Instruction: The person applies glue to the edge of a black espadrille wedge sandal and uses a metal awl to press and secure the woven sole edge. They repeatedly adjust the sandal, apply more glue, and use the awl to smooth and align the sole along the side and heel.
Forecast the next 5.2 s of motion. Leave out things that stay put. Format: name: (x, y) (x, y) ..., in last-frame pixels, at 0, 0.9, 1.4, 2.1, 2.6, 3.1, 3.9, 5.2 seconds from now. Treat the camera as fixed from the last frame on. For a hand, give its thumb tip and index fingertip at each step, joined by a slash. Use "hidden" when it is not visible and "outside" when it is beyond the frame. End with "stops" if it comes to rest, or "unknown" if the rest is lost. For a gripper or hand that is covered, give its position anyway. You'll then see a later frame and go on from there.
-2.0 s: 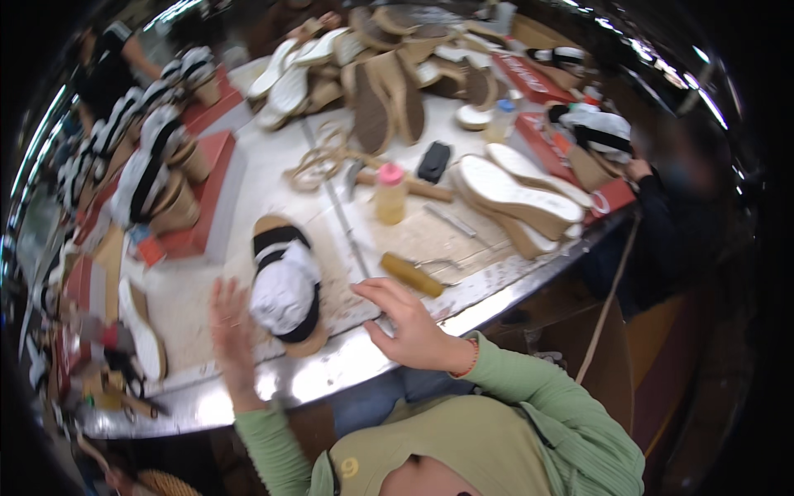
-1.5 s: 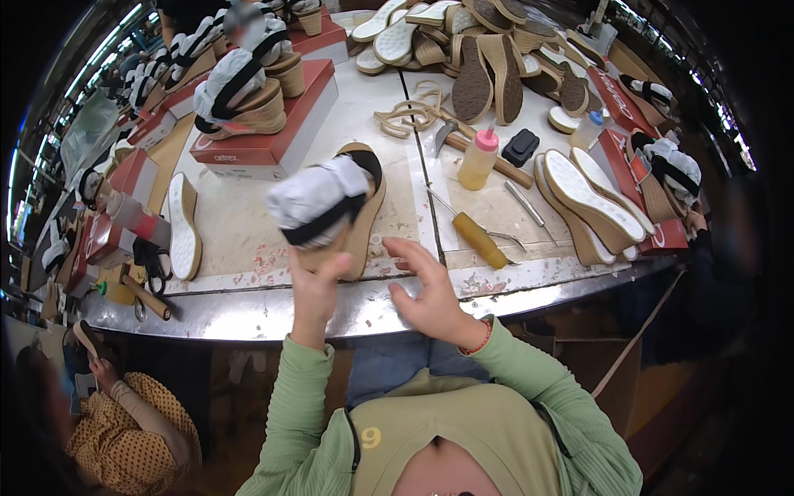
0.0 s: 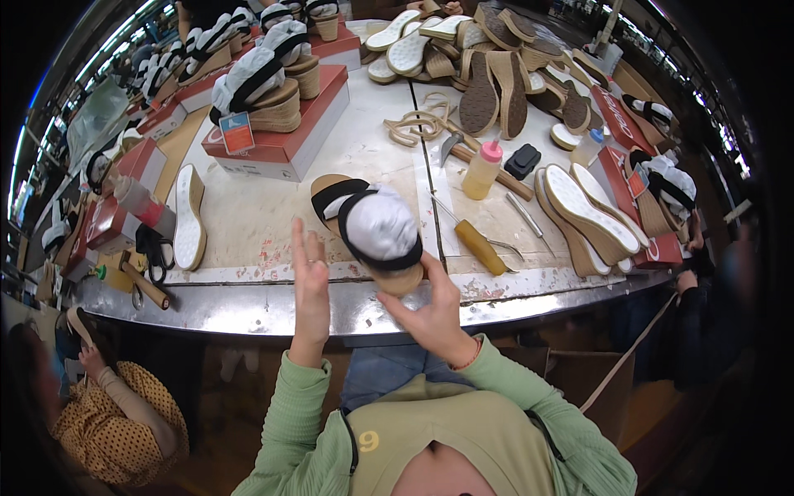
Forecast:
black espadrille wedge sandal: (372, 233) (614, 233) (608, 240) (590, 229) (726, 236) (695, 237) (640, 214) (640, 214)
black espadrille wedge sandal: (659, 191) (659, 191) (659, 191) (659, 191) (659, 191) (659, 191) (675, 184) (352, 238)
left hand: (317, 264)/(295, 220) (462, 221)/(385, 105) (563, 248)/(496, 120) (551, 258)/(484, 117) (524, 265)/(389, 100) (391, 219)/(281, 147) (339, 248)/(234, 192) (343, 292)/(314, 232)
right hand: (386, 294)/(421, 246) (666, 308)/(662, 268) (662, 307)/(650, 268) (645, 297)/(631, 259) (715, 298)/(725, 291) (669, 241)/(698, 252) (670, 204)/(684, 200) (402, 302)/(405, 271)

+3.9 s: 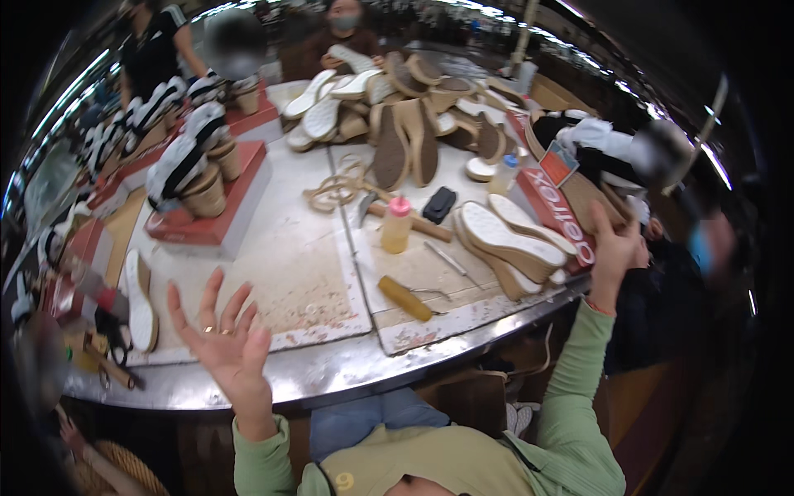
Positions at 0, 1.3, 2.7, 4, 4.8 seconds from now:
black espadrille wedge sandal: (593, 184) (285, 306) stops
awl with yellow-brown handle: (401, 295) (401, 295) (368, 377) (371, 381) (371, 383)
left hand: (263, 322)/(172, 279) (283, 357)/(248, 306) (291, 367)/(270, 352) (289, 359)/(254, 310) (293, 360)/(252, 317)
right hand: (591, 204)/(607, 194) (341, 357)/(337, 330) (374, 379)/(355, 356) (376, 374)/(354, 360) (373, 378)/(352, 370)

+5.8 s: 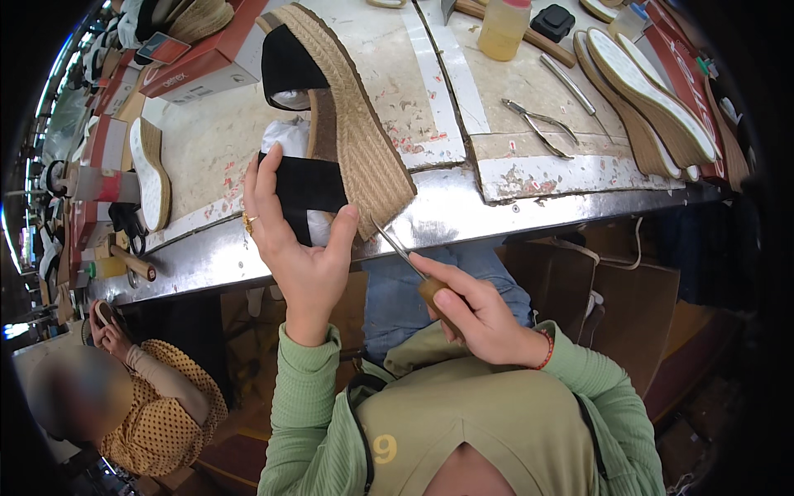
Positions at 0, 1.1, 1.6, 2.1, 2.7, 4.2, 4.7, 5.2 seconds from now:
awl with yellow-brown handle: (431, 286) (427, 262) (405, 244) (430, 242) (411, 222) (437, 242) (430, 255) (411, 233)
left hand: (346, 209)/(276, 151) (351, 199)/(279, 153) (349, 201)/(281, 153) (349, 191)/(279, 154) (349, 193)/(280, 156) (348, 193)/(282, 153) (346, 199)/(282, 152) (347, 199)/(285, 148)
right hand: (436, 289)/(408, 253) (430, 264)/(404, 234) (418, 278)/(402, 232) (433, 250)/(408, 213) (433, 259)/(411, 215) (435, 242)/(409, 217) (433, 260)/(410, 227) (431, 276)/(413, 225)

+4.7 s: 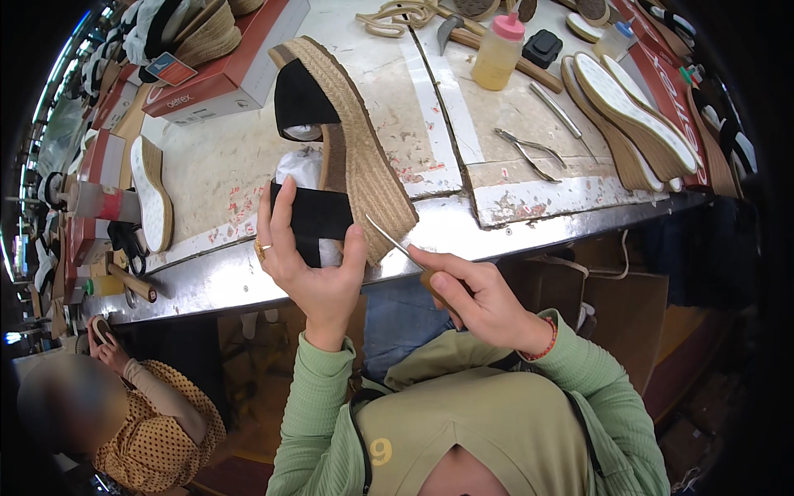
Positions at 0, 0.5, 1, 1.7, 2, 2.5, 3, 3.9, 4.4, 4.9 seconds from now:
awl with yellow-brown handle: (431, 278) (411, 259) (437, 253) (411, 217) (434, 242) (418, 252) (418, 225) (399, 216) (426, 223) (402, 206)
left hand: (351, 226)/(291, 181) (351, 226)/(295, 177) (343, 193)/(319, 135) (346, 180)/(327, 159) (344, 179)/(324, 156) (344, 174)/(327, 161) (345, 171)/(330, 159) (344, 166)/(328, 157) (349, 158)/(331, 147) (345, 157)/(322, 152)
right hand: (433, 282)/(411, 252) (431, 296)/(414, 250) (441, 247)/(411, 223) (442, 237)/(414, 207) (440, 233)/(410, 210) (425, 241)/(398, 215) (429, 228)/(405, 206) (415, 241)/(399, 204) (434, 226)/(419, 192) (423, 231)/(407, 193)

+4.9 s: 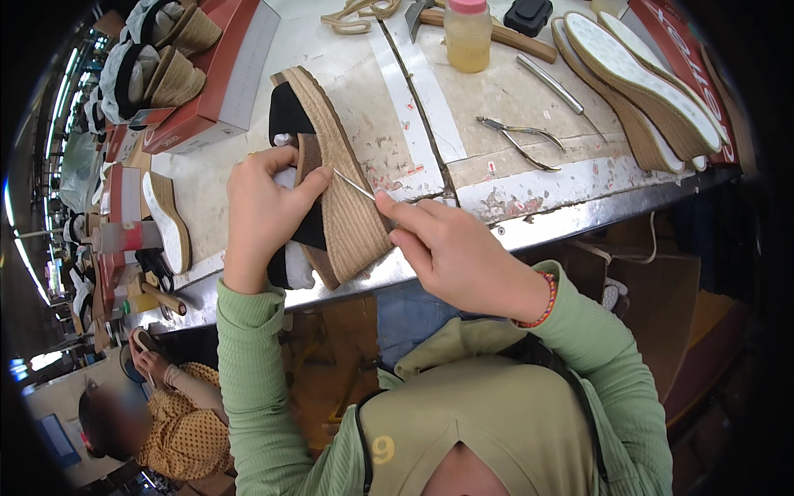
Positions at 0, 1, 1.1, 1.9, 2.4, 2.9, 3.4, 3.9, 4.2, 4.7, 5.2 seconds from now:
awl with yellow-brown handle: (391, 211) (433, 208) (420, 202) (437, 188) (482, 156) (492, 158) stops
silver metal pointed pick: (556, 91) (556, 91) (556, 91) (556, 91) (556, 91) (556, 91) (558, 85) (454, 106) (369, 86) (362, 113) (358, 109)
left hand: (323, 173)/(304, 170) (331, 166)/(310, 161) (331, 167)/(309, 163) (340, 165)/(315, 166) (333, 169)/(304, 160) (341, 155)/(303, 151) (338, 172)/(306, 157) (328, 173)/(305, 147) (309, 167)/(303, 146) stops
right hand: (407, 239)/(388, 201) (434, 222)/(414, 186) (428, 226)/(408, 189) (440, 210)/(417, 173) (475, 169)/(464, 132) (547, 148)/(539, 119) (592, 119)/(584, 99) (390, 138)/(395, 121) (328, 136)/(327, 112) (334, 150)/(333, 130) (334, 148)/(335, 121)

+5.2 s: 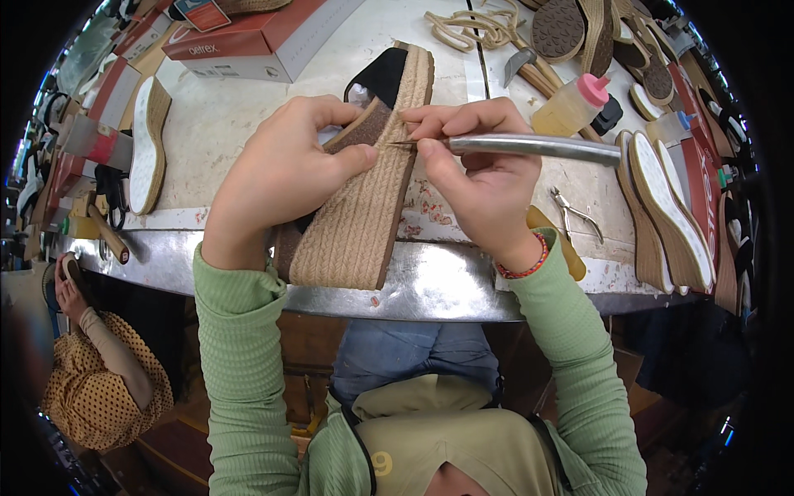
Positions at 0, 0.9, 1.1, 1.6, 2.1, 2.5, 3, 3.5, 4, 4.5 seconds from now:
silver metal pointed pick: (519, 144) (512, 155) (507, 144) (522, 141) (529, 135) (518, 129) (503, 104) stops
right hand: (417, 153)/(442, 129) (411, 156)/(429, 136) (410, 152)/(434, 127) (417, 146)/(441, 123) (423, 147)/(442, 122) (418, 145)/(442, 115) (421, 135)/(447, 104) (428, 120)/(452, 93) (422, 135)/(447, 103) (422, 128)/(446, 98)

